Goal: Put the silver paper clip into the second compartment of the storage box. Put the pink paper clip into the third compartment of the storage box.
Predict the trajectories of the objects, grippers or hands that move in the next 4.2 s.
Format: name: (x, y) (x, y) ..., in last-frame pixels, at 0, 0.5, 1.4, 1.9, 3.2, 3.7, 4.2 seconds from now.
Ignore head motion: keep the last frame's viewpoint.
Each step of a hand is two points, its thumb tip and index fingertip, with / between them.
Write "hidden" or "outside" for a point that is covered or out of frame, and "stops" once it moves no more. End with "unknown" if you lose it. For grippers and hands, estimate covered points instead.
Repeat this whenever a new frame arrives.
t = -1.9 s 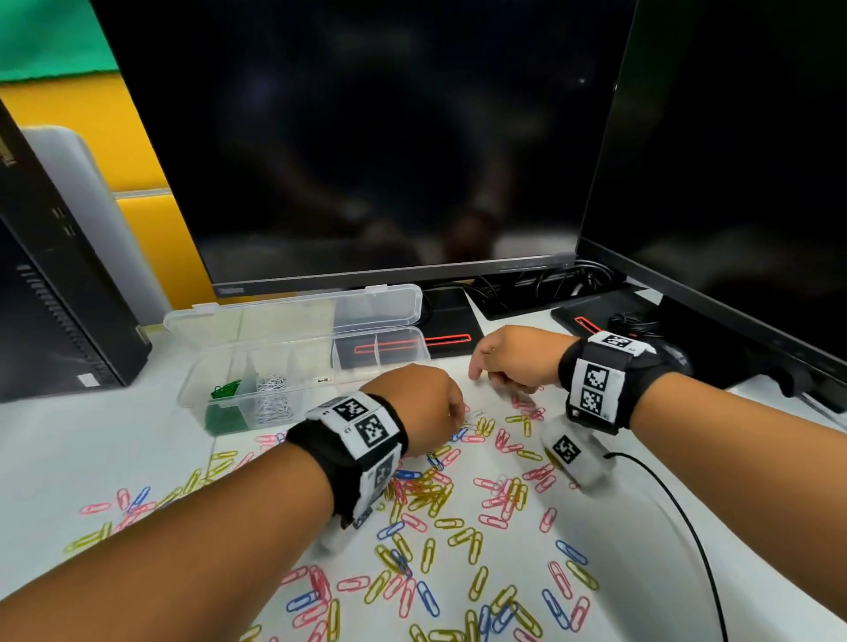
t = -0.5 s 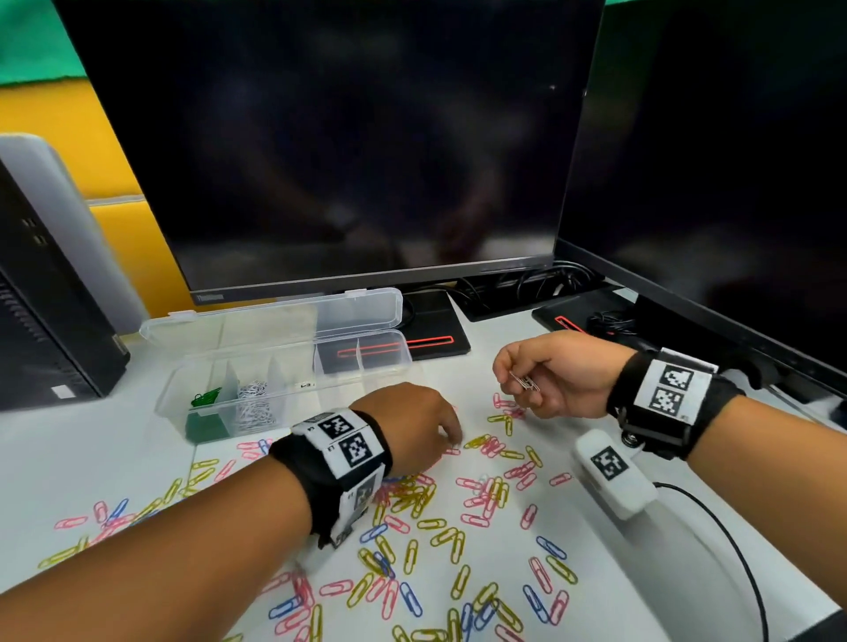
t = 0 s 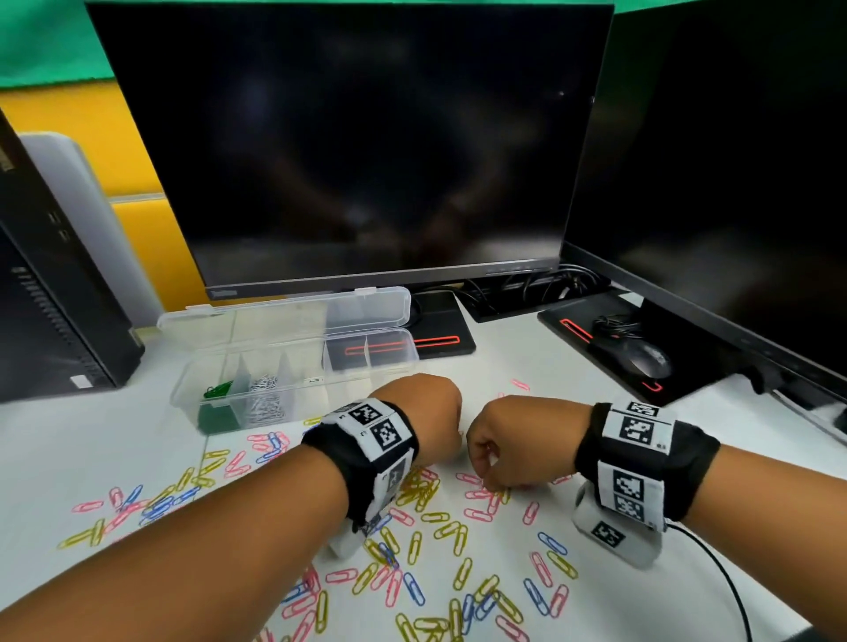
left hand: (452, 427)/(447, 430) (263, 336)/(283, 344) (462, 462)/(482, 468) (478, 478)/(470, 474) unknown
right hand: (487, 474)/(485, 477) (474, 483)/(481, 479) (515, 452)/(525, 459) (551, 418)/(556, 424) unknown

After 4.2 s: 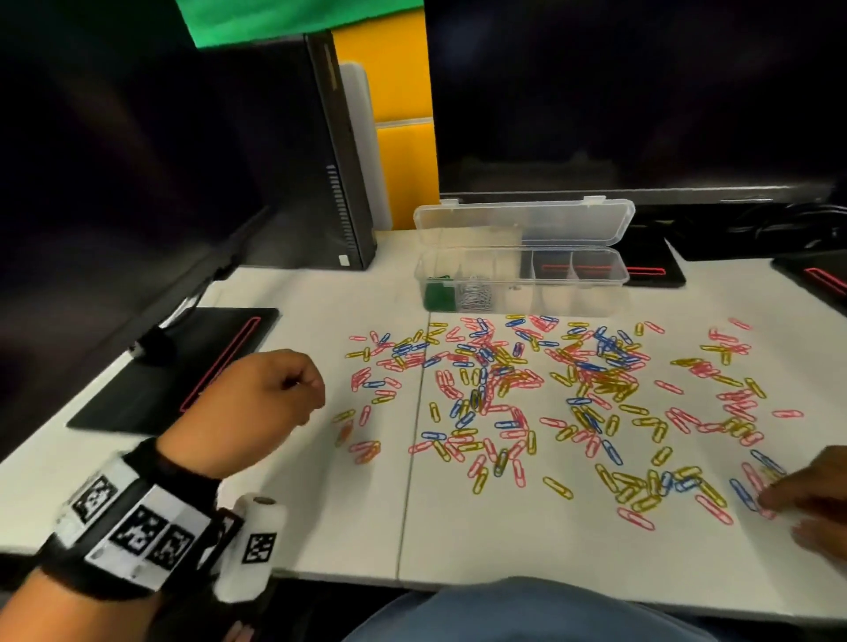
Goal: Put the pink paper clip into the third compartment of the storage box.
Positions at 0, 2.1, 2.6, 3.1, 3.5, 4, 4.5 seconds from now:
small bunch of pink paper clips: (361, 447) hidden hidden hidden hidden (403, 398) hidden

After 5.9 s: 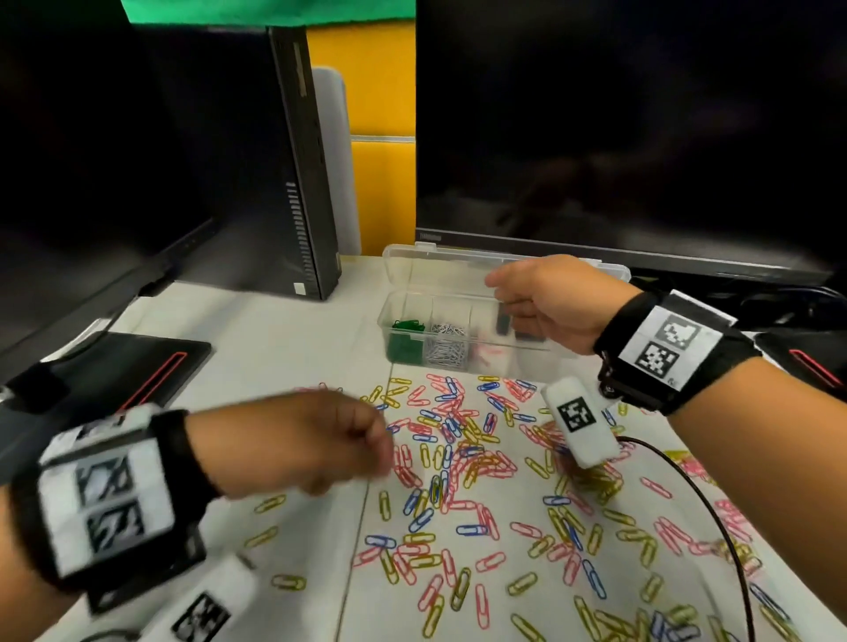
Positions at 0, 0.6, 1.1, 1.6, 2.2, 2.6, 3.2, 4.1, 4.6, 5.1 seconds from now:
left hand: (395, 473)/(391, 468) (488, 293)/(503, 284) (293, 379)/(293, 388) (301, 387)/(311, 391) (302, 385)/(302, 394) (300, 396)/(322, 373) (300, 400)/(313, 354) (315, 392)/(316, 391) (314, 400)/(304, 398) (288, 368)/(267, 382)
right hand: (494, 286)/(483, 283) (547, 388)/(517, 379) (521, 395)/(515, 402) (514, 395)/(524, 394) (518, 386)/(504, 379) (518, 398)/(520, 406) (528, 351)/(529, 341) (335, 386)/(331, 394) (321, 396)/(323, 403) (321, 410)/(323, 415)

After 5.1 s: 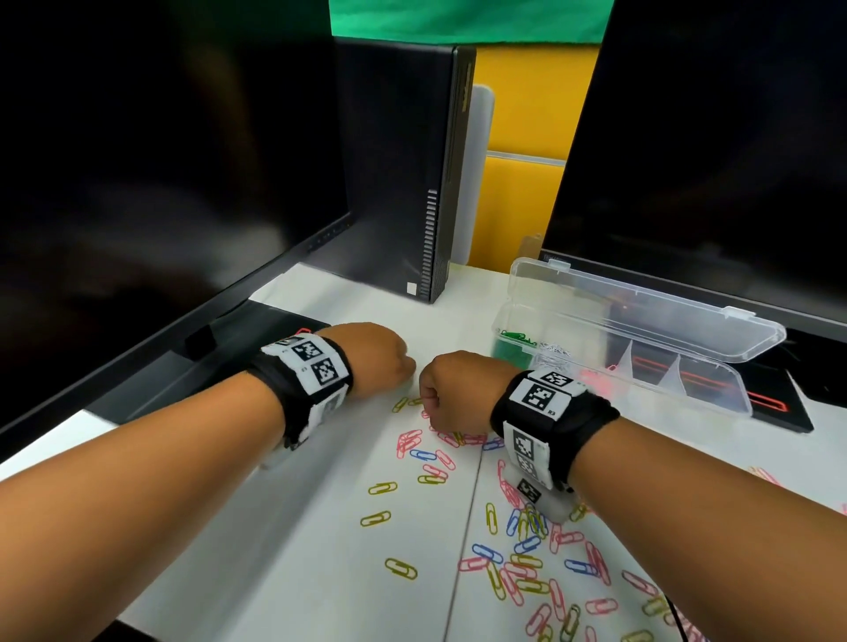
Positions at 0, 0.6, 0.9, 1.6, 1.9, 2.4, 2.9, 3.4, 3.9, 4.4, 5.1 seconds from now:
left hand: (405, 363)/(382, 372) (392, 363)/(414, 367) (413, 450)/(432, 429) (398, 391)/(382, 414) (456, 357)/(465, 375) (625, 328)/(632, 312) (495, 335)/(508, 338) (385, 440)/(383, 442) (392, 387)/(418, 404) (437, 435)/(427, 438) (456, 442)/(480, 447)
right hand: (432, 410)/(432, 415) (432, 402)/(437, 405) (482, 351)/(465, 349) (471, 412)/(485, 412) (611, 346)/(615, 349) (704, 364)/(683, 363) (652, 438)/(659, 440) (644, 422)/(657, 429) (492, 415)/(486, 418) (479, 435)/(490, 438) (510, 457)/(482, 460)

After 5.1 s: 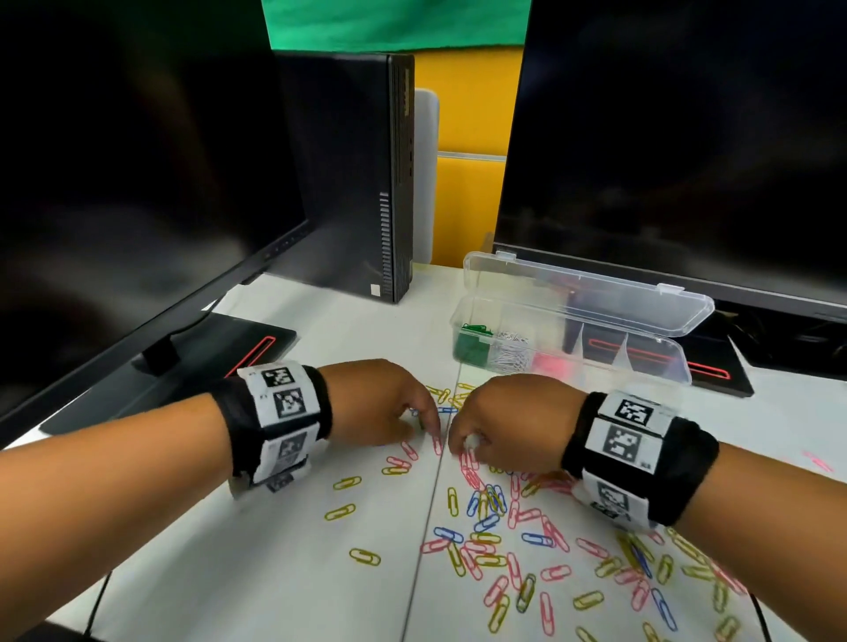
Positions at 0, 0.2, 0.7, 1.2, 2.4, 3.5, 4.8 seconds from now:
left hand: (417, 432)/(441, 435) (426, 447)/(449, 441) (424, 440)/(416, 438) (531, 319)/(530, 330) (415, 460)/(399, 454) (475, 420)/(468, 418) (474, 416)/(459, 414)
right hand: (469, 442)/(444, 447) (456, 447)/(448, 450) (532, 341)/(541, 344) (588, 315)/(572, 318) (610, 430)/(606, 436) (607, 431)/(621, 436) (499, 413)/(524, 407)

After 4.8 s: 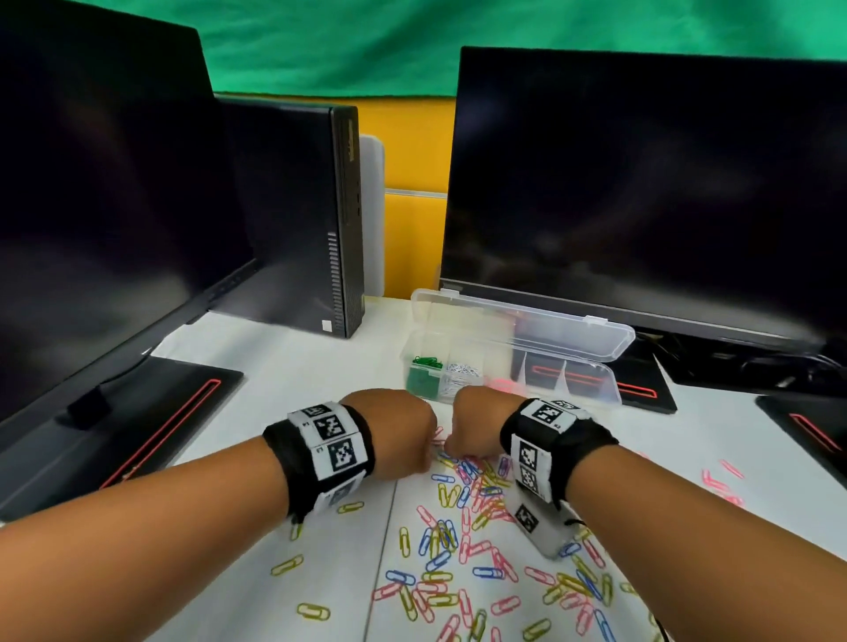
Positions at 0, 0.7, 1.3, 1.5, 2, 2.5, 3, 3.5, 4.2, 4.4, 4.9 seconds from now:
left hand: (426, 450)/(412, 449) (477, 336)/(475, 347) (491, 349)/(509, 349) (448, 407)/(446, 409) (438, 431)/(435, 437) (417, 424)/(429, 417) (424, 426)/(426, 429) (428, 419)/(440, 422) (441, 406)/(419, 420) (446, 416)/(433, 424) (457, 406)/(428, 428)
right hand: (450, 445)/(472, 438) (503, 335)/(490, 338) (549, 367)/(534, 372) (536, 428)/(518, 436) (500, 433)/(472, 427) (480, 444)/(481, 437) (484, 424)/(469, 429) (472, 438)/(476, 444) (477, 433)/(472, 442) (479, 439)/(465, 443) (504, 399)/(504, 393)

